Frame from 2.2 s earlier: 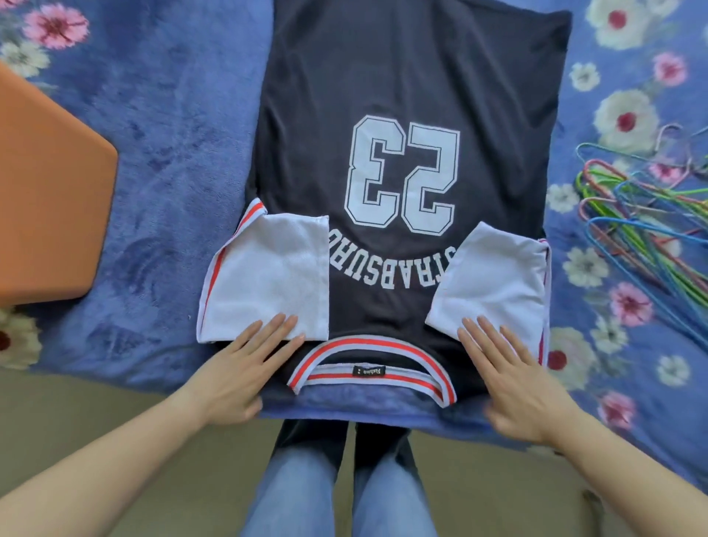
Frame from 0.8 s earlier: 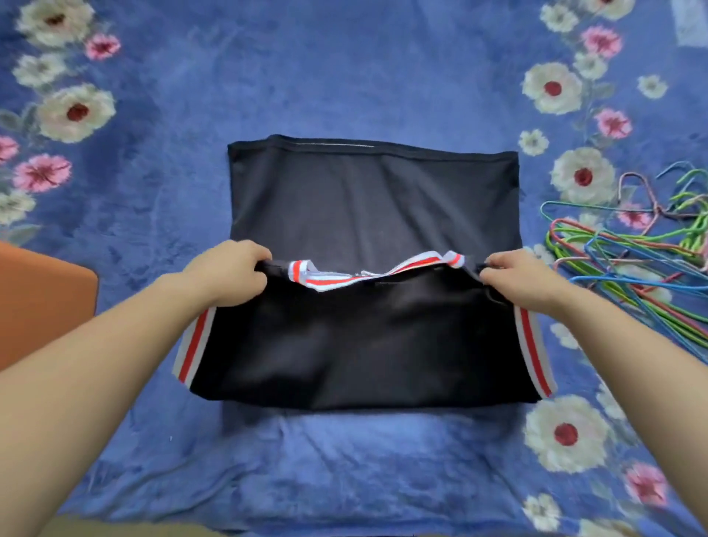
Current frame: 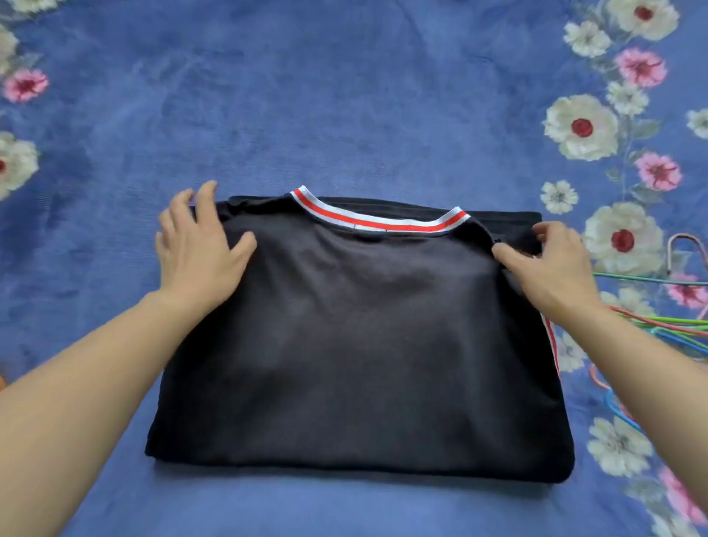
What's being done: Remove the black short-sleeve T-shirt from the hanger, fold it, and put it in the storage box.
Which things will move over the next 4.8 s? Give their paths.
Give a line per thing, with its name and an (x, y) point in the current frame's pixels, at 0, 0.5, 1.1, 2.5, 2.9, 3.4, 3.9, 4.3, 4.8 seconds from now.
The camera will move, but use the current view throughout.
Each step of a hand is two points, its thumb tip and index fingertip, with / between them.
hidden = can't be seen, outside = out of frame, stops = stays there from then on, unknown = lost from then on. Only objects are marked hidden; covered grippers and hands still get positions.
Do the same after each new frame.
black jersey T-shirt with red and white trim: (365, 338) (359, 332) (368, 332) (341, 422) (324, 411) (319, 406) (267, 447) (233, 441) (246, 422)
left hand: (246, 233)/(210, 186) (197, 240)/(178, 234) (254, 269)/(238, 230) outside/(82, 530) outside/(424, 481) outside/(482, 516) outside outside/(170, 533) outside
right hand: (501, 246)/(529, 232) (543, 220)/(543, 218) (473, 269)/(495, 234) outside (513, 482)/(523, 472) (513, 389)/(495, 370) (367, 322)/(381, 323) (148, 332)/(199, 297) (156, 396)/(153, 338)

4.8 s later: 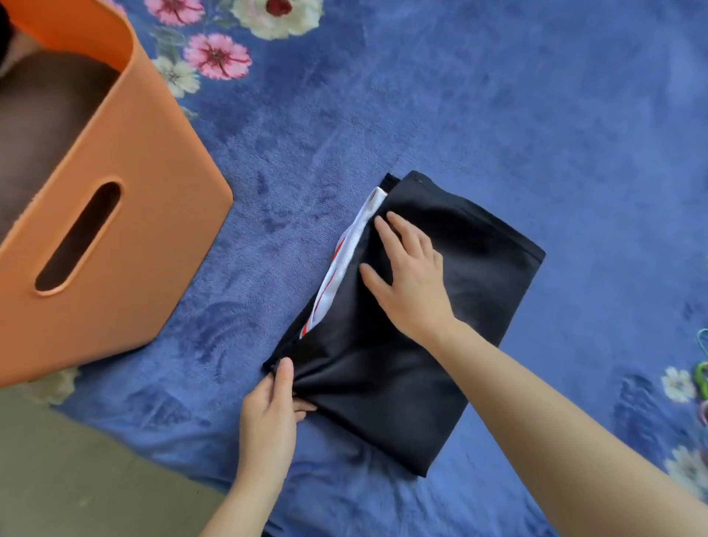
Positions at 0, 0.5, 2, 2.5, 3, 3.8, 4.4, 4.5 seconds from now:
black jersey T-shirt with red and white trim: (409, 321) (406, 323) (422, 372) (449, 313) (457, 307) (430, 304) stops
left hand: (287, 359)/(301, 366) (348, 329)/(329, 285) (339, 374)/(336, 344) (385, 258)/(373, 288) (399, 240)/(363, 277) (414, 263)/(416, 226) (345, 304)/(334, 311) (360, 325)/(345, 326)
right hand: (366, 265)/(380, 218) (363, 238)/(353, 204) (507, 448)/(496, 411) (510, 342)/(522, 357) (557, 303)/(559, 342) (455, 306)/(481, 275) (510, 343)/(513, 348) (508, 346)/(501, 356)

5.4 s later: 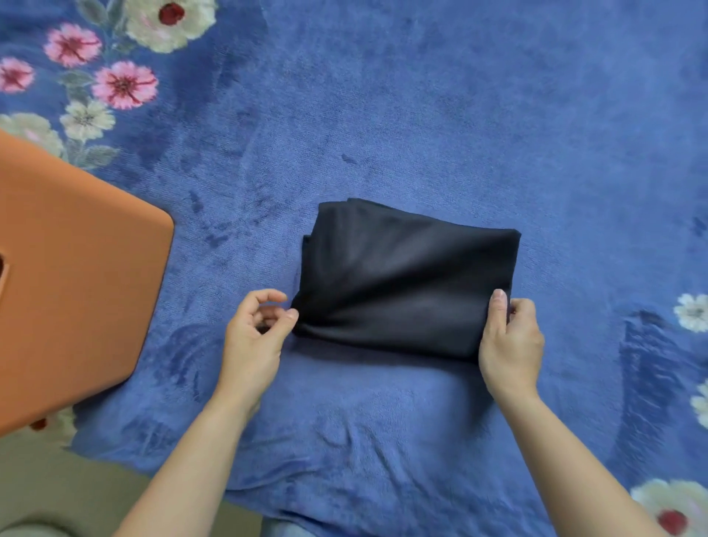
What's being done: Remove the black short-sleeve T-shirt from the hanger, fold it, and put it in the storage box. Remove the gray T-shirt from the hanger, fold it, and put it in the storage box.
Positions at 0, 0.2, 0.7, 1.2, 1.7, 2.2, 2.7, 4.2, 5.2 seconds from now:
black jersey T-shirt with red and white trim: (404, 282) (411, 282) (404, 282) (401, 353) outside outside outside outside outside
left hand: (292, 312)/(285, 300) (342, 278)/(348, 245) (347, 232)/(309, 214) (325, 338)/(333, 332) unknown
right hand: (506, 291)/(500, 312) (475, 284)/(498, 257) (471, 291)/(503, 270) (505, 346)/(490, 338) (74, 399)/(173, 393) outside outside outside unknown

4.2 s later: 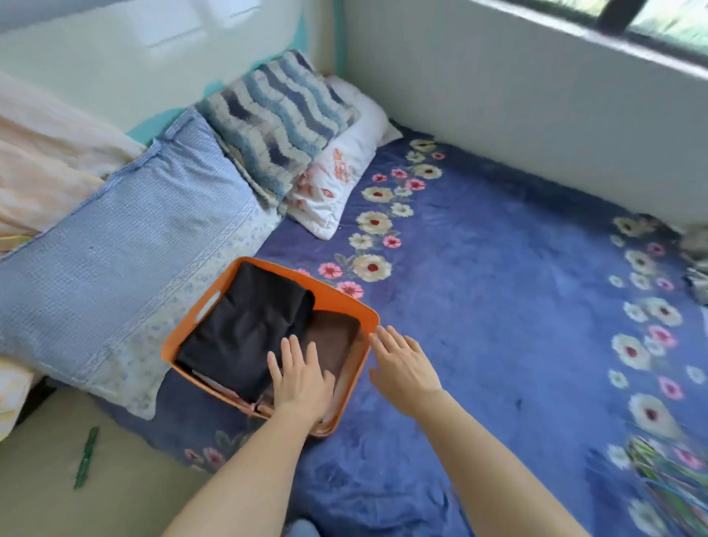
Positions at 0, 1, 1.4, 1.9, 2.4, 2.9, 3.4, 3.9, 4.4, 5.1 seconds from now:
gray T-shirt: hidden outside outside outside outside outside outside outside outside (618, 442)
left hand: (327, 367)/(309, 338) outside outside outside outside outside outside unknown
right hand: (382, 406)/(382, 361) outside outside unknown

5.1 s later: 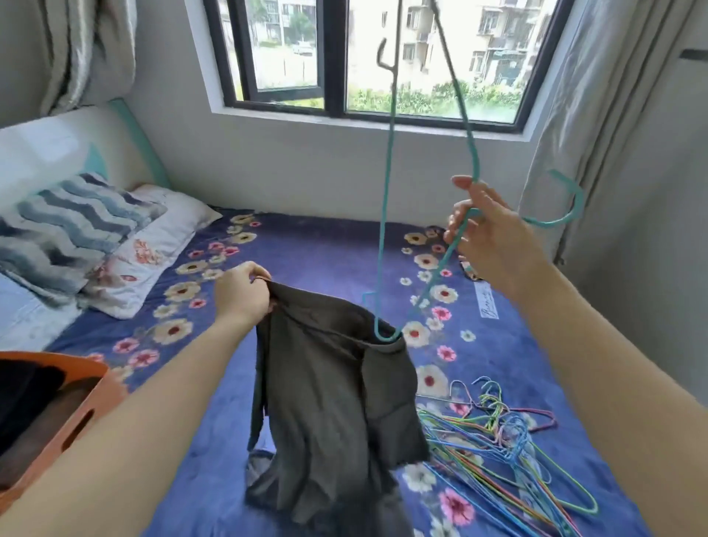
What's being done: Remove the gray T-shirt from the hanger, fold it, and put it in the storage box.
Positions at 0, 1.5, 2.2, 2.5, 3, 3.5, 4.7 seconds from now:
gray T-shirt: (330, 410) (332, 344) (309, 316) (298, 353) (293, 358) (316, 262) (312, 402)
teal clothes hanger: (437, 205) (494, 479) stops
left hand: (250, 287)/(269, 283) (243, 264)/(244, 267) (165, 228)/(183, 244) (163, 183)/(181, 211) (191, 225)/(187, 223) (172, 225)/(183, 215) (208, 499)/(205, 513)
right hand: (465, 187)/(448, 183) (278, 239)/(280, 234) (313, 231)/(317, 234) (337, 274)/(355, 278) (401, 254)/(403, 259) (400, 244)/(391, 238) (321, 519)/(322, 526)

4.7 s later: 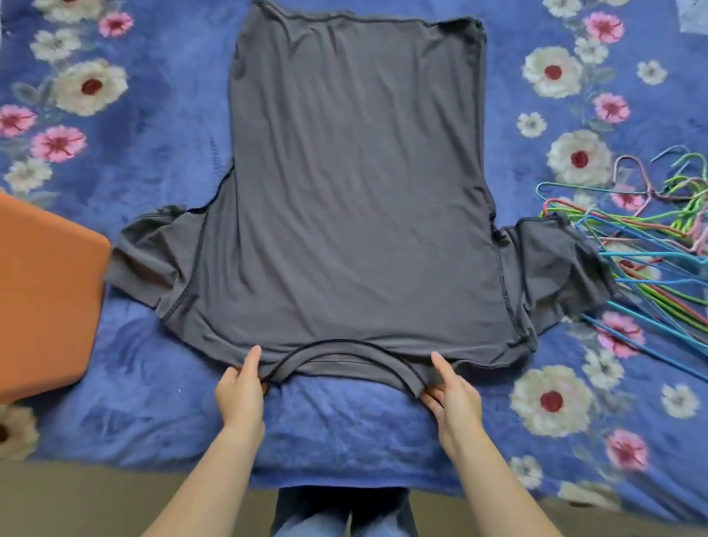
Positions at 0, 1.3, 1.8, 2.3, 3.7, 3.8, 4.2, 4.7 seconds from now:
gray T-shirt: (360, 199) (358, 218) (367, 210) (359, 214) (335, 206) (322, 202) (258, 202) (319, 194)
left hand: (254, 347)/(257, 365) (471, 346)/(509, 328) (446, 263)/(451, 275) (408, 274)/(409, 257) (133, 300)/(144, 304) (142, 277)/(148, 279) (71, 259)/(67, 236) (259, 326)/(269, 308)
right hand: (426, 360)/(427, 366) (584, 308)/(611, 314) (488, 341)/(482, 308) (469, 353)/(498, 328) (229, 287)/(225, 254) (223, 290)/(214, 260) (199, 282)/(205, 245) (289, 202)/(268, 227)

